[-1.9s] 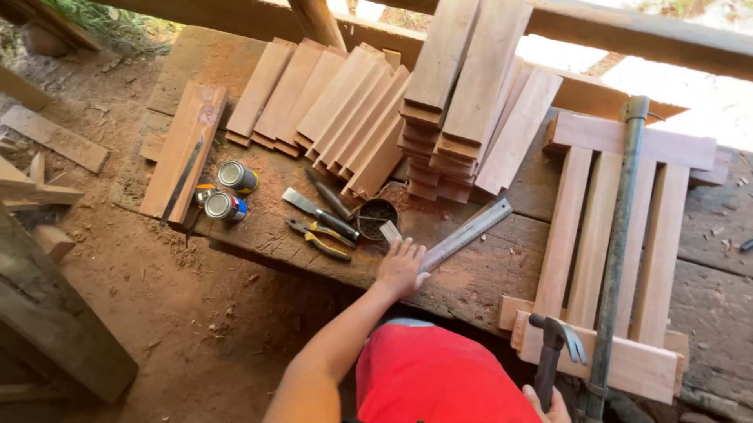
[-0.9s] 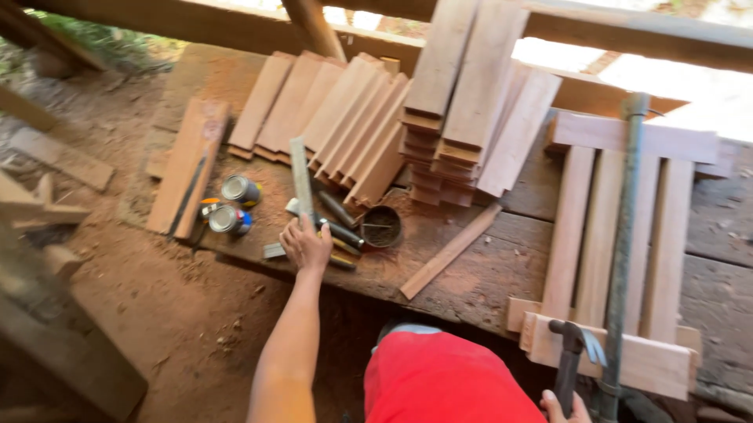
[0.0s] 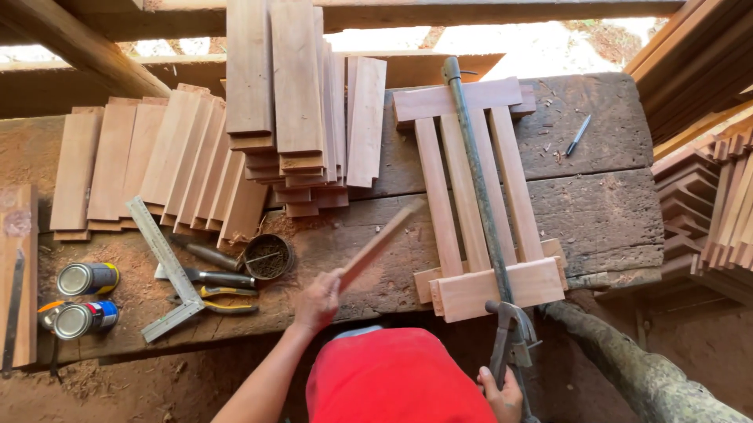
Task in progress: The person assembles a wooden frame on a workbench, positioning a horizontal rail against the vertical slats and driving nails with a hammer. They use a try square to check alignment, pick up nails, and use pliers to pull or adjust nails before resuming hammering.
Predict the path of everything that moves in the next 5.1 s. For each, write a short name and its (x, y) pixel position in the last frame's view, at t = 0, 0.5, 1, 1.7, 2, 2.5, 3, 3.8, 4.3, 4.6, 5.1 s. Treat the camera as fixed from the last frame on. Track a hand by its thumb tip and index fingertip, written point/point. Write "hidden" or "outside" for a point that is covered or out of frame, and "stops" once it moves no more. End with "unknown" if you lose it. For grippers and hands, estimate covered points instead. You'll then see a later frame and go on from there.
claw hammer: (502, 337) (509, 342) (560, 311) (548, 296) (583, 295) (576, 289) (564, 289) (529, 324) (490, 304) (499, 303) (476, 298)
thin wooden strip: (374, 248) (452, 269) (481, 268) (498, 272) (498, 271) (492, 268) (484, 270) (491, 269) (487, 270) (487, 271) (490, 265)
left hand: (337, 280)/(345, 271) (402, 276)/(407, 272) (436, 280)/(425, 272) (453, 280)/(452, 275) (450, 280)/(452, 274) (444, 278)/(431, 267) (448, 278)/(419, 258) (447, 280)/(428, 285) (445, 278)/(428, 282) (440, 279)/(423, 282) (440, 275)/(420, 279)
right hand: (485, 370)/(486, 373) (494, 375)/(493, 374) (548, 343)/(547, 339) (542, 326)/(553, 329) (568, 325)/(573, 326) (562, 319)/(566, 320) (551, 318)/(562, 313) (505, 346)/(510, 342) (474, 333)/(487, 335) (485, 333)/(492, 334) (470, 331)/(477, 329)

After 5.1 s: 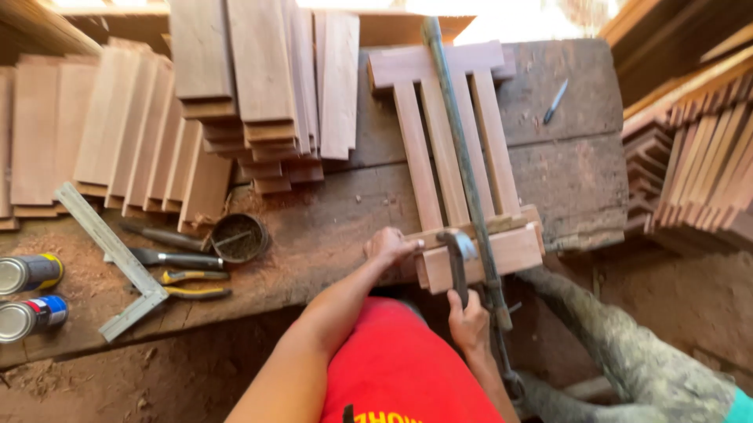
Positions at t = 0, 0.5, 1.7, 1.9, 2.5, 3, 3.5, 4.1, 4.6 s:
claw hammer: (456, 264) (452, 281) (441, 261) (437, 240) (447, 238) (444, 243) (447, 246) (468, 258) (464, 254)
thin wooden strip: (468, 231) (449, 237) (325, 240) (315, 240) stops
left hand: (421, 244)/(400, 249) (400, 241)/(394, 253) (295, 286)/(277, 261) (275, 284)/(275, 278) (252, 241)/(248, 236) (236, 235)/(236, 239) (359, 253)/(365, 246) (399, 261)/(403, 254) (418, 256)/(418, 256)
right hand: (452, 297)/(458, 294) (449, 313)/(448, 316) (441, 294)/(444, 292) (437, 272)/(440, 278) (437, 270)/(445, 282) (436, 273)/(443, 280) (438, 273)/(444, 282) (472, 294)/(478, 300) (474, 289)/(476, 292)

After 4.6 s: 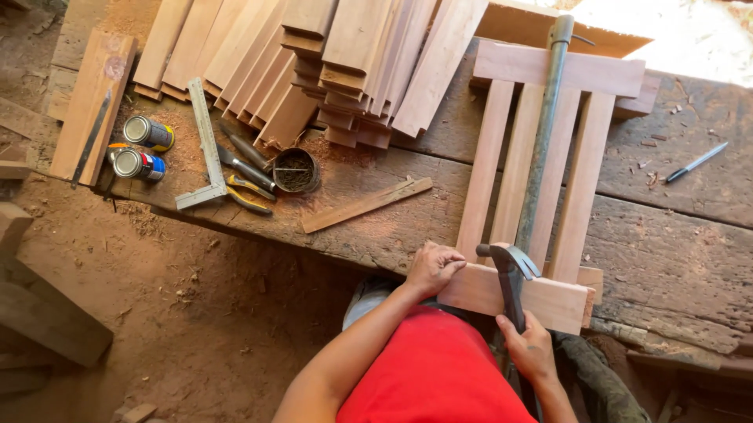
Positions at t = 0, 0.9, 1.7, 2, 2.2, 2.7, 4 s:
claw hammer: (509, 282) (514, 280) (512, 294) (510, 303) (499, 297) (519, 300) (528, 300)
left hand: (459, 262)/(460, 262) (462, 262)/(463, 262) (466, 266)/(468, 264) (467, 266)/(469, 264) (467, 267)/(470, 262) (469, 264)/(473, 259) (470, 300)/(460, 243)
right hand: (503, 321)/(505, 325) (504, 319)/(506, 322) (510, 342)/(515, 320) (516, 350)/(520, 327) (510, 341)/(511, 324) (525, 348)/(529, 328) (533, 343)/(536, 325)

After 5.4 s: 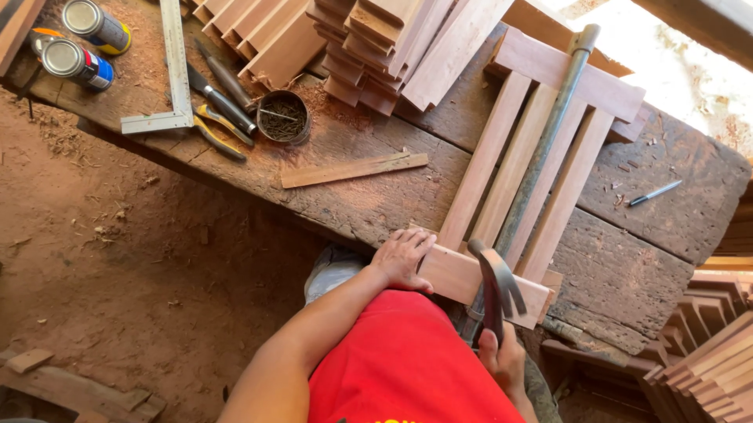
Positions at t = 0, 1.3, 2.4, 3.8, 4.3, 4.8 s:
claw hammer: (492, 289) (493, 286) (486, 288) (489, 293) (498, 306) (499, 309)
left hand: (430, 291)/(433, 234) (277, 151)/(285, 147) (282, 134)/(274, 124) (450, 255)/(456, 254) (470, 261)/(467, 262) (469, 261)/(466, 263)
right hand: (488, 332)/(488, 332) (485, 321)/(482, 331) (476, 319)/(478, 323) (479, 326)/(473, 334) (482, 341)/(477, 341) (485, 345)/(481, 348)

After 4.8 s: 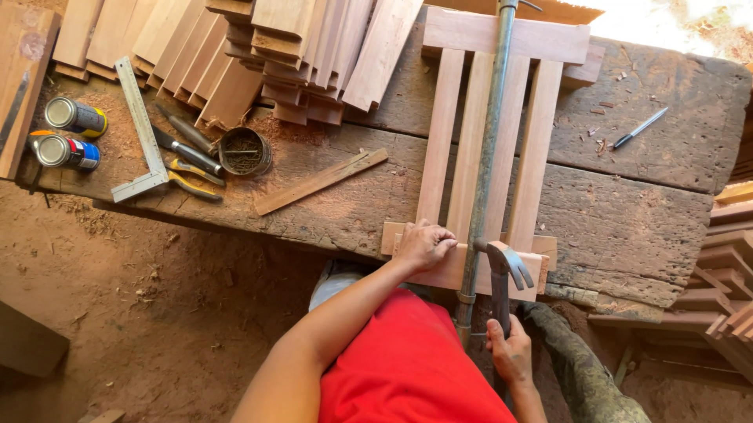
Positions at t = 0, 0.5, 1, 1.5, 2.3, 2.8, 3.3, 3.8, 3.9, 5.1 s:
claw hammer: (499, 282) (492, 283) (487, 280) (479, 280) (499, 291) (481, 275) (501, 278) (476, 271) (482, 270) (485, 272)
left hand: (453, 241)/(452, 243) (455, 247)/(452, 243) (453, 247)/(452, 244) (432, 227)/(432, 208) (433, 227)/(433, 205) (433, 226)/(433, 202) (434, 224)/(434, 201) (432, 223)/(431, 200) (433, 221)/(431, 198) (234, 173)/(241, 166)
right hand: (492, 321)/(490, 325) (494, 325)/(499, 317) (494, 323)/(497, 314) (485, 321)/(490, 315) (498, 333)/(494, 327) (488, 312)/(492, 309) (497, 322)/(500, 324) (485, 310)/(488, 317) (488, 311)/(491, 314) (476, 308)/(480, 302)

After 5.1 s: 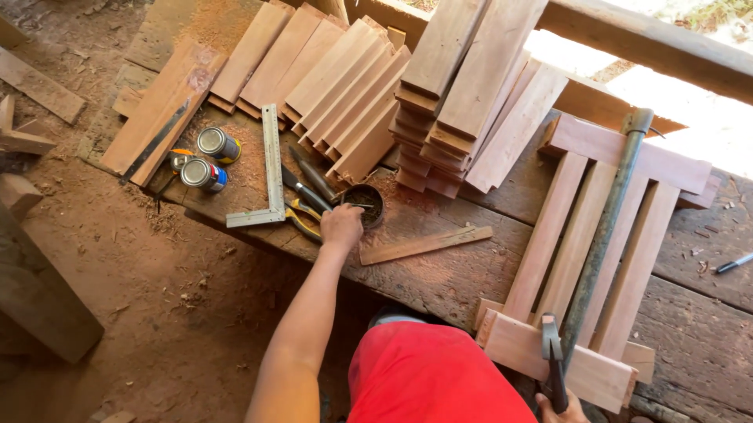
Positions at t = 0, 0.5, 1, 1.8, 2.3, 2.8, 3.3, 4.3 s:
claw hammer: (554, 362) (539, 353) (529, 350) (537, 356) (569, 397) (579, 398) (581, 402) (574, 395)
left hand: (356, 216)/(360, 211) (363, 216)/(359, 218) (360, 202)/(359, 200) (500, 295)/(511, 289) (569, 335)/(571, 335) (563, 348)/(565, 344) (558, 347)/(560, 345) (560, 351)/(557, 345)
right hand: (541, 398)/(544, 392) (527, 390)/(543, 379) (520, 389)/(535, 378) (512, 376)/(531, 364) outside outside outside outside

